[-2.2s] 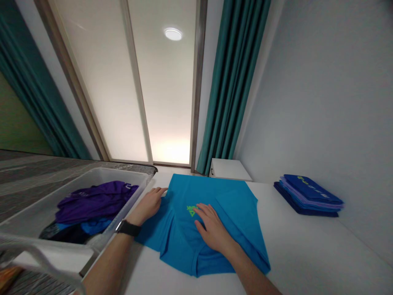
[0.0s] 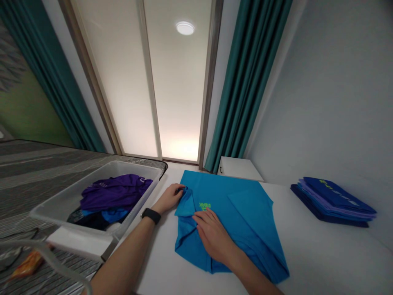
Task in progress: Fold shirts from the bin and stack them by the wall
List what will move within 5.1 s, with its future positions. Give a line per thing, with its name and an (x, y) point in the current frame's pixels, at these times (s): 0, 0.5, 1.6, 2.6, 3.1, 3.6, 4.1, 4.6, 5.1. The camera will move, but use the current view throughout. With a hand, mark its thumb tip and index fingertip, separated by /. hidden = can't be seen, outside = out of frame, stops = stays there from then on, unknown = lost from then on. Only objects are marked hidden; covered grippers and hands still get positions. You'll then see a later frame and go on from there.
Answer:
left hand: (182, 191)/(186, 188) (184, 193)/(187, 189) (182, 191)/(186, 188) (200, 208)/(201, 210) (197, 251)/(196, 243) (186, 253)/(187, 253) (191, 239)/(188, 242) (180, 186)/(181, 188) (180, 189)/(180, 192)
right hand: (199, 225)/(189, 218) (212, 216)/(207, 215) (217, 191)/(215, 184) (229, 204)/(222, 201) (208, 231)/(202, 214) (215, 217)/(206, 213) (225, 211)/(217, 209) (223, 212)/(217, 210) (202, 188)/(197, 187)

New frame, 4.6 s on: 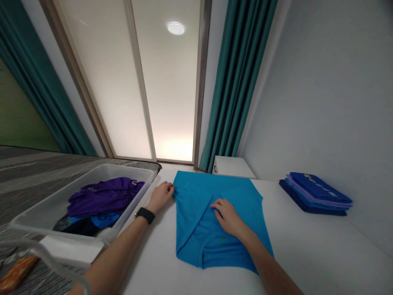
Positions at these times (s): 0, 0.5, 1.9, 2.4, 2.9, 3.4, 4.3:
left hand: (173, 187)/(174, 189) (173, 190)/(173, 193) (173, 191)/(176, 189) (172, 192)/(176, 191) (173, 190)/(176, 189) (174, 191)/(177, 191) (178, 195)/(181, 190)
right hand: (215, 210)/(209, 209) (194, 188)/(190, 188) (195, 184)/(192, 179) (189, 185)/(187, 181) (185, 183)/(185, 180) (188, 184)/(190, 179) (221, 189)/(216, 187)

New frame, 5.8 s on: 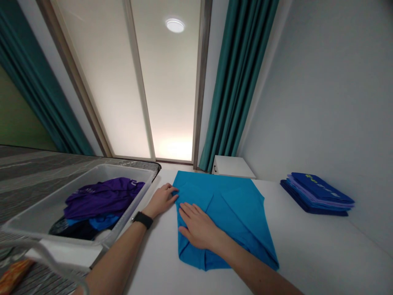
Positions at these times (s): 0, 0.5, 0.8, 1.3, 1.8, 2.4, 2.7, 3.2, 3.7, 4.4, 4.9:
left hand: (178, 195)/(179, 191) (178, 195)/(181, 188) (185, 207)/(185, 192) (186, 211)/(185, 193) (185, 221)/(186, 200) (181, 241)/(184, 212) (182, 252)/(187, 218) (177, 223)/(181, 203) (176, 206)/(178, 194) (178, 213)/(182, 198) (182, 217)/(182, 198)
right hand: (179, 228)/(178, 210) (175, 243)/(174, 219) (183, 233)/(186, 210) unknown

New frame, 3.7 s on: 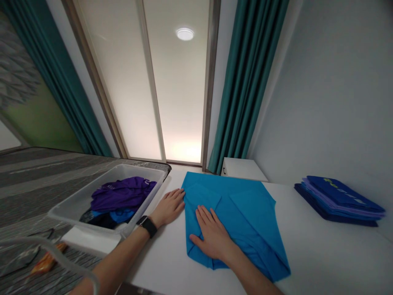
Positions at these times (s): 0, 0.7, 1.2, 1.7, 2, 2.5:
left hand: (185, 204)/(187, 194) (187, 211)/(191, 197) (190, 215)/(191, 197) (188, 210)/(190, 196) (187, 210)/(190, 196) (216, 248)/(221, 220)
right hand: (190, 233)/(196, 209) (183, 251)/(184, 221) (209, 217)/(211, 204) (236, 202)/(231, 195) (236, 211)/(231, 202) (246, 244)/(244, 224)

